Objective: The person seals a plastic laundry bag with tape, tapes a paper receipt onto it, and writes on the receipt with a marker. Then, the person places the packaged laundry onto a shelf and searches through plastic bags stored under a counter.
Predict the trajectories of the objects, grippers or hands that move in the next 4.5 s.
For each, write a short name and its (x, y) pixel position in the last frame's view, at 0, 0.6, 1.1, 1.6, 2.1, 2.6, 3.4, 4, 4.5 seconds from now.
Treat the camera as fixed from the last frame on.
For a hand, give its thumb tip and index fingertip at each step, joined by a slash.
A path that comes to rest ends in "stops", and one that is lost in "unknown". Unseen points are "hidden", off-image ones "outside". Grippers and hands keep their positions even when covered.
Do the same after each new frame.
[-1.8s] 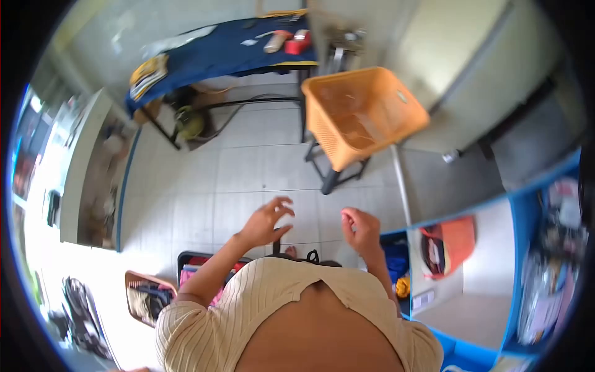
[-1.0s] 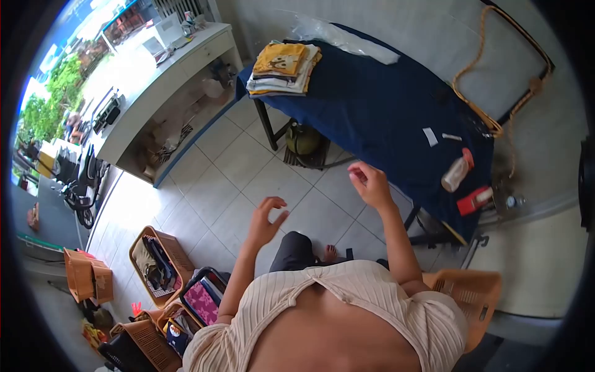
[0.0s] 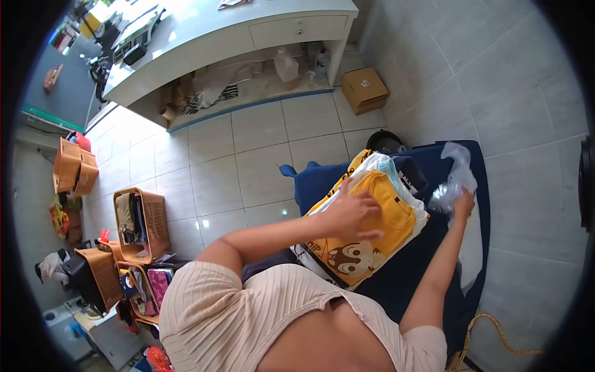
long translucent plastic bag: (462, 209) (444, 271) (447, 282) (462, 279) (473, 249) (466, 264) hidden hidden hidden
left hand: (379, 236)/(377, 213) (438, 259)/(451, 249) (440, 284)/(443, 283) (437, 322)/(441, 323) (343, 249)/(347, 244) (196, 169)/(194, 164) (180, 108)/(177, 105) (194, 129)/(190, 126) (196, 129)/(192, 127)
right hand: (457, 197)/(462, 187) (440, 295)/(444, 292) (406, 304)/(412, 304) (444, 289)/(443, 286) (448, 270)/(452, 267) (442, 299)/(446, 300) (206, 87)/(204, 89) (220, 87)/(213, 86) (220, 88)/(219, 87)

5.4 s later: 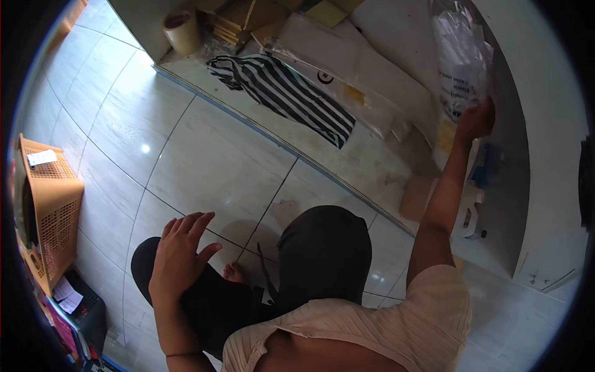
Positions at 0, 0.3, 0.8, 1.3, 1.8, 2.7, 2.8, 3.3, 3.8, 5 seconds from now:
crumpled clear plastic bag: (462, 63) (376, 64) (408, 53) (373, 58) (373, 58) (388, 84) (384, 74) stops
flat clear plastic bag: hidden hidden hidden (362, 94) (347, 120) (300, 116) stops
pack of folded plastic bags: (339, 65) (339, 65) (339, 65) (339, 65) (339, 65) (339, 65) (339, 65) (319, 33) (393, 31) (321, 52)
left hand: (218, 245)/(209, 214) (215, 251)/(206, 217) (209, 257)/(198, 224) (217, 250)/(205, 219) (226, 237)/(215, 208) (216, 252)/(204, 223) (218, 252)/(205, 224) (211, 261)/(193, 234) (204, 262)/(191, 233) (236, 177)/(209, 135)
right hand: (473, 102)/(479, 94) (407, 100)/(405, 76) (443, 73)/(446, 70) (388, 121)/(383, 115) (369, 89)/(378, 70) (373, 85)/(372, 64) (335, 74)/(327, 49) (347, 48)/(349, 34) (406, 51)/(417, 44) (393, 29)/(403, 17)

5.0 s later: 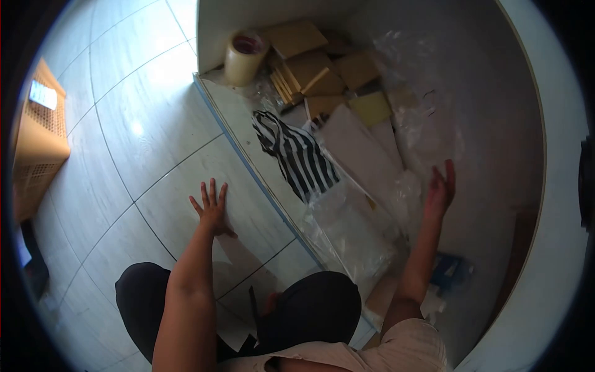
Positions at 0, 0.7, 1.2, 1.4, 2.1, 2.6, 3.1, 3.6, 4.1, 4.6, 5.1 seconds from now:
pack of folded plastic bags: (358, 153) (358, 153) (381, 143) (411, 147) (383, 150) (362, 154) (360, 158) (360, 158) (375, 151) (371, 156) (371, 156)
thin transparent plastic bag: (423, 107) (383, 216) (369, 238) stops
right hand: (437, 171)/(449, 161) (355, 191)/(363, 169) (390, 169)/(391, 168) (411, 170)/(410, 171) (387, 176)/(391, 174) (358, 187)/(360, 170) (359, 188)/(365, 174) (353, 187)/(361, 173) (381, 169)/(385, 169) (350, 172)/(348, 149) (339, 171)/(352, 153)

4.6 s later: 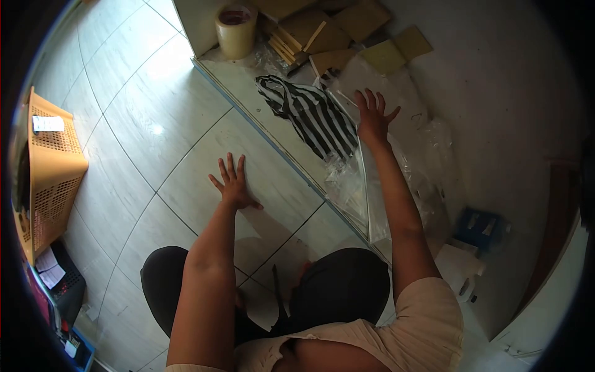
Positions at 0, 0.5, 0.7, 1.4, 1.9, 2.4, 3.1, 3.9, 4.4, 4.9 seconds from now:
right hand: (369, 120)/(361, 95) (357, 121)/(366, 99) (352, 119)/(362, 97) (344, 115)/(356, 94) stops

